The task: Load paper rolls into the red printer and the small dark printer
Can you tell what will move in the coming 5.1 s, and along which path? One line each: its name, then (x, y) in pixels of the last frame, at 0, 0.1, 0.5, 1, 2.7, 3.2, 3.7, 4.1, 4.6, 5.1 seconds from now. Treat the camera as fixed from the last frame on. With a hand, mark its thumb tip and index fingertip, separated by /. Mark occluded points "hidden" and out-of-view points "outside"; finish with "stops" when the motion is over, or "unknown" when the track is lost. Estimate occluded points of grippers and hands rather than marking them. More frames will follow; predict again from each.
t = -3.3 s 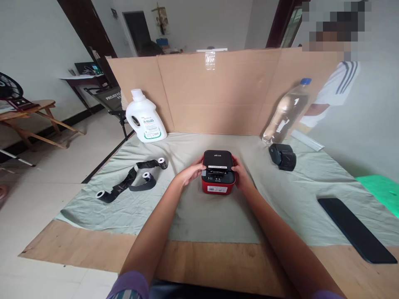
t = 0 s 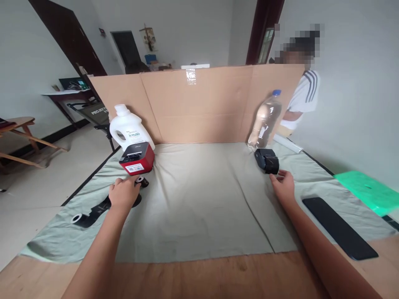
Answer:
small dark printer: (267, 160) (267, 160) (264, 161) (209, 177) (205, 181) stops
left hand: (138, 184)/(138, 178) (138, 183)/(139, 176) (202, 209)/(206, 194) (200, 209)/(199, 190) unknown
right hand: (270, 174)/(278, 170) (268, 171)/(279, 166) (257, 161)/(268, 155) (203, 178)/(218, 161) (215, 165)/(213, 166) stops

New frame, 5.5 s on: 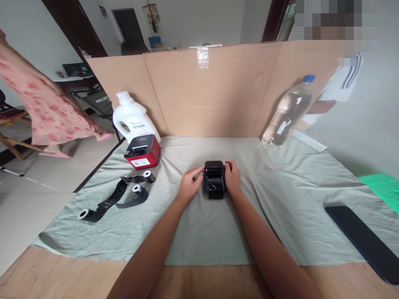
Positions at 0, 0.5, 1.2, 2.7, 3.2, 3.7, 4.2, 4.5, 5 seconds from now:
black paper roll with white end: (85, 216) (85, 216) (85, 216) (81, 218) (86, 217) (117, 169) (206, 169) (205, 170) (212, 171)
black paper roll with white end: hidden (215, 172) (216, 170) (88, 256) stops
left hand: (201, 173)/(205, 165) (205, 164)/(207, 156) (214, 172)/(219, 171) (87, 216)/(83, 205) (98, 219)/(93, 217) (113, 168)/(119, 161) (203, 162)/(202, 165) (205, 174)/(201, 165) (214, 192)/(203, 175)
right hand: (227, 164)/(225, 162) (228, 164)/(223, 163) (227, 164)/(224, 163) (226, 164)/(223, 163) (225, 163)/(222, 163) (225, 163)/(223, 163) (211, 170)/(207, 164) (208, 172)/(205, 170) (214, 166)/(211, 163)

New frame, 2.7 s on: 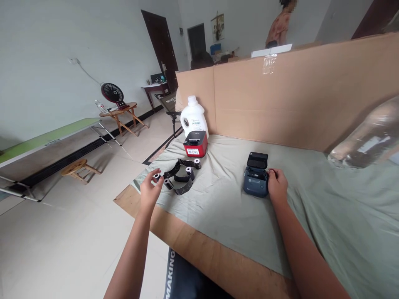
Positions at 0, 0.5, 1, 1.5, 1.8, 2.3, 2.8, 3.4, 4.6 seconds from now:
black paper roll with white end: (157, 178) (157, 179) (186, 151) (253, 168) (251, 169) (256, 173) (256, 177) (254, 176) hidden
left hand: (162, 177)/(160, 170) (163, 182)/(160, 180) (185, 149)/(187, 146) (251, 162)/(249, 164) (250, 172)/(247, 164) (256, 193)/(245, 175) (260, 195)/(257, 187) (259, 193)/(258, 186) (256, 202)/(259, 202)
right hand: (272, 172)/(268, 170) (271, 171)/(267, 170) (271, 170)/(268, 170) (258, 170)/(254, 163) (254, 171)/(250, 169) (259, 169)/(256, 166) (258, 170)/(256, 166) (260, 172)/(261, 168) (263, 172)/(261, 164)

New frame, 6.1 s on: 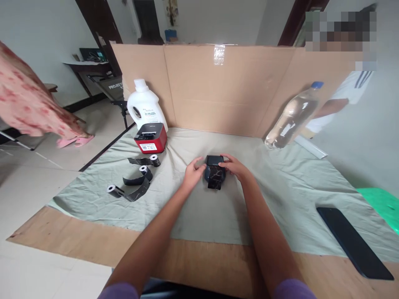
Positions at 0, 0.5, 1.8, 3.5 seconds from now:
red printer with black lid: (151, 139) (151, 139) (151, 139) (164, 130)
small dark printer: (215, 170) (215, 172) (291, 164) (286, 161)
left hand: (206, 165)/(204, 159) (209, 163)/(207, 158) (289, 157)/(287, 159) (154, 129)/(156, 128)
right hand: (220, 164)/(219, 156) (218, 164)/(219, 156) (308, 156)/(293, 160) (165, 138)/(181, 122)

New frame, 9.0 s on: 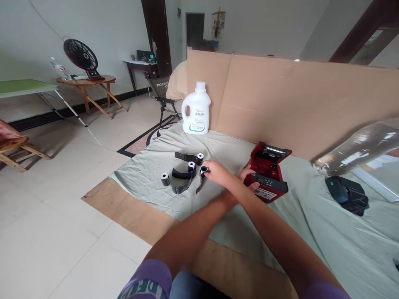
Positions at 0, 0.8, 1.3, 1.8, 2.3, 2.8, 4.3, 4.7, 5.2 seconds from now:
black paper roll with white end: (200, 159) (202, 155) (242, 162) (281, 168) (266, 172) (268, 171) hidden hidden hidden
left hand: (258, 184)/(257, 173) (259, 186)/(257, 172) (258, 186)/(257, 175) (257, 186)/(256, 172) (259, 188)/(261, 175) (261, 189)/(265, 177) (277, 185)/(272, 191) (274, 179)/(271, 182) (254, 167)/(253, 162)
right hand: (206, 173)/(202, 172) (199, 157)/(200, 157) (241, 160)/(240, 152) (278, 169)/(273, 164) (265, 171)/(260, 169) (267, 167)/(262, 170) (289, 174)/(286, 166) (286, 177)/(284, 165) (283, 178)/(280, 164)

